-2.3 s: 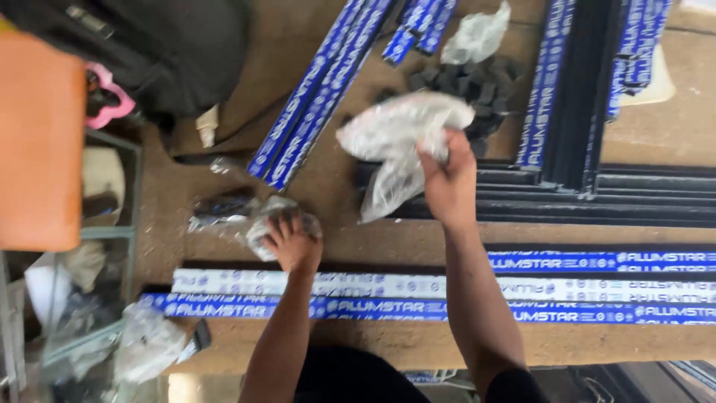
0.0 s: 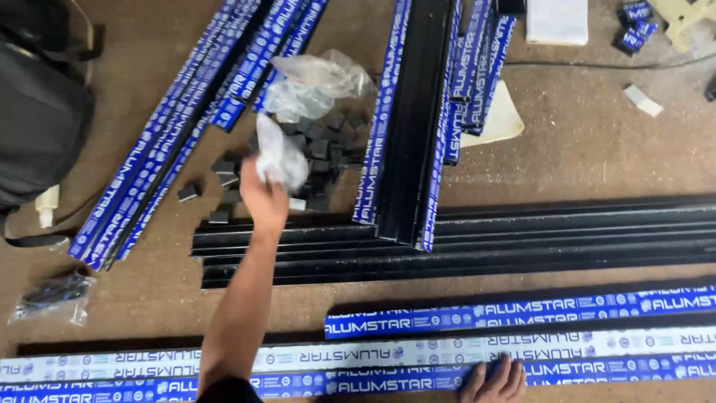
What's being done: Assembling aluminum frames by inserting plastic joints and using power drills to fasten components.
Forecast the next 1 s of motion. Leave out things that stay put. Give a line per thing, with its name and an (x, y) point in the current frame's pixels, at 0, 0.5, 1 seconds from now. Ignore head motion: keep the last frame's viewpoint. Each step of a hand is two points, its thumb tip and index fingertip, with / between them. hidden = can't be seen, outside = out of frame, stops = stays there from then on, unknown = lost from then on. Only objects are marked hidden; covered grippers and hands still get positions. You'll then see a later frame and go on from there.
right hand: (477, 360)/(494, 357) (476, 374)/(503, 364) (504, 390)/(534, 381)

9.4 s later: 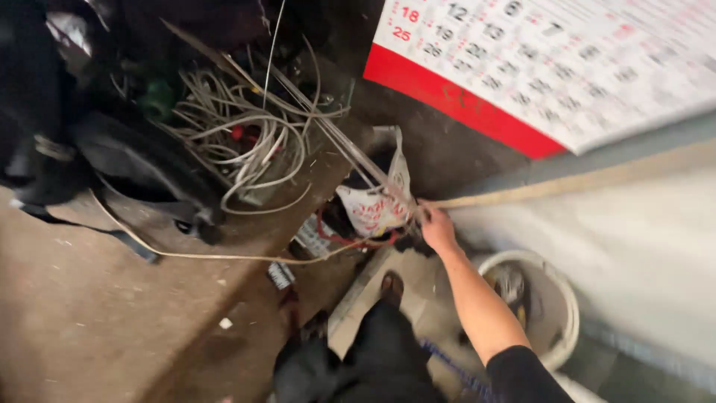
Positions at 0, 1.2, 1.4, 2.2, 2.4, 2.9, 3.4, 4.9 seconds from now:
blue cordless drill: hidden hidden hidden (342, 187) (341, 223) (209, 388) (123, 386) (81, 340)
dark gray backpack: (39, 101) (39, 101) (39, 101) (39, 101) (39, 101) (39, 101) (39, 101) outside
white shopping bag with red print: (378, 199) (373, 170) (371, 178) (382, 194) (373, 188) (350, 211) stops
left hand: (260, 377)/(257, 352) (380, 163)/(373, 168) (378, 183)/(372, 185) (349, 204)/(350, 191) (323, 256)/(325, 230) outside outside outside
right hand: (418, 215)/(418, 201) (390, 208)/(390, 202) (393, 205)/(394, 203) (406, 175)/(411, 158) (406, 184)/(396, 166) (415, 207)/(413, 189) (404, 325)/(407, 318) (161, 104)/(168, 81)

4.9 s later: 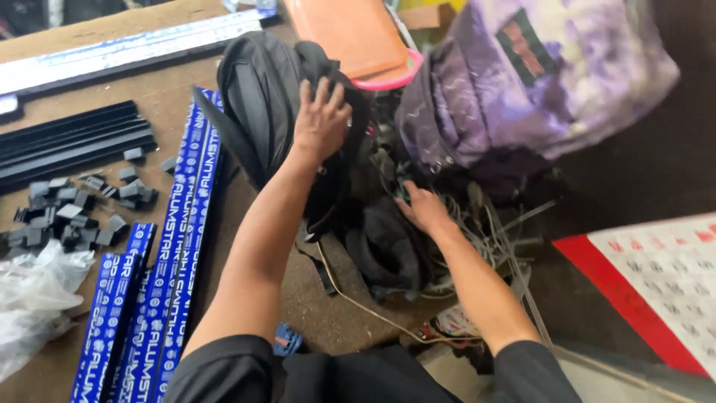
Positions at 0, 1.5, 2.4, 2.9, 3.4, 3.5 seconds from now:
black power plug with cord: hidden hidden outside outside (460, 360) (454, 347)
dark gray backpack: (280, 112) (319, 131) stops
left hand: (344, 123)/(348, 111) outside/(254, 402) outside outside outside outside/(152, 402)
right hand: (398, 199)/(405, 184) outside outside outside unknown

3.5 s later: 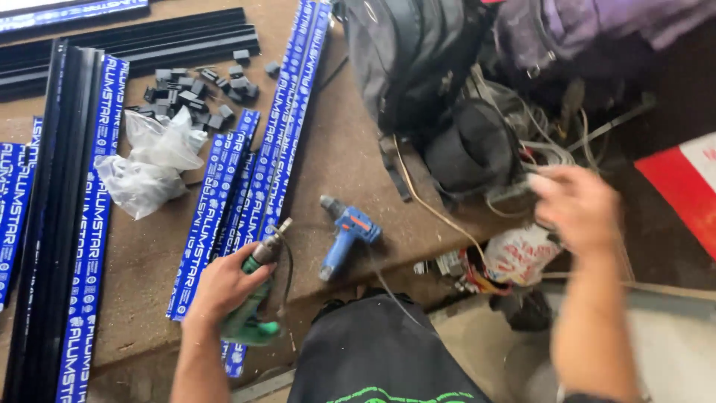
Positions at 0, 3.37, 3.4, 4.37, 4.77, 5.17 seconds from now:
green corded drill: (248, 293) (278, 249) stops
black power plug with cord: (550, 218) (318, 137) (318, 137) (318, 137) (320, 138) (330, 127)
right hand: (541, 186)/(553, 168) (400, 182)/(406, 180) (402, 175)/(408, 173) (395, 98)/(391, 96) (408, 111)/(405, 127) (407, 117)/(410, 107)

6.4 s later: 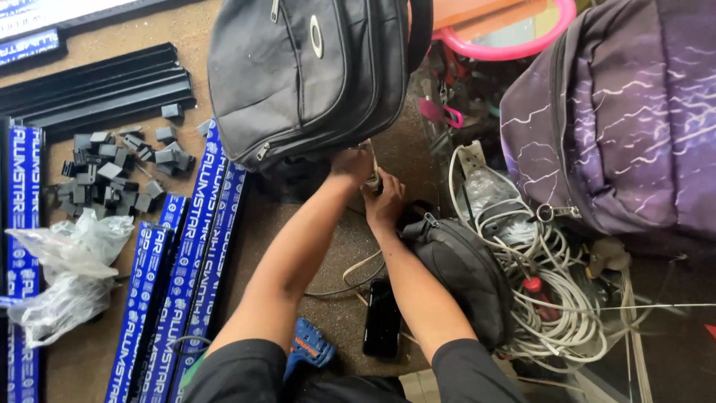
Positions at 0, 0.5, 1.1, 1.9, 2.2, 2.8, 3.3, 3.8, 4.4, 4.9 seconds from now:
green corded drill: (194, 367) (194, 367) outside outside outside outside outside outside outside outside
white power strip: (369, 166) (364, 174) (341, 195) stops
left hand: (370, 153)/(365, 160) (380, 195)/(361, 164) (266, 344)/(249, 317) outside outside outside outside outside outside outside
right hand: (364, 186)/(379, 171) (362, 211)/(387, 188) (253, 393)/(254, 372) outside outside outside outside outside outside outside

